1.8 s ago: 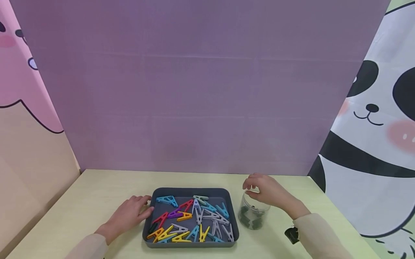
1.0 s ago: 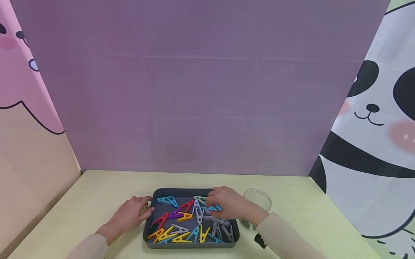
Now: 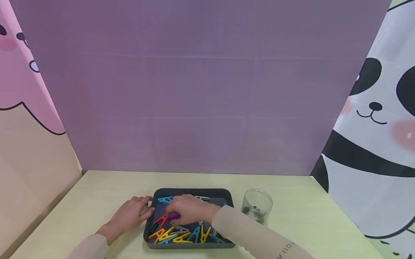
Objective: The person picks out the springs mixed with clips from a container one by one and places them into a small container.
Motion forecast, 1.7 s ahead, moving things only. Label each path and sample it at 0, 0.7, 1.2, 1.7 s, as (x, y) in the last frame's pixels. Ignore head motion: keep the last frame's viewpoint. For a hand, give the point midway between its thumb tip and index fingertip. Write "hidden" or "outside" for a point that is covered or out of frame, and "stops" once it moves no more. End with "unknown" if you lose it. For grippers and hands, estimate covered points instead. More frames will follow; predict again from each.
right hand: (179, 217) (171, 219) (168, 220) unknown

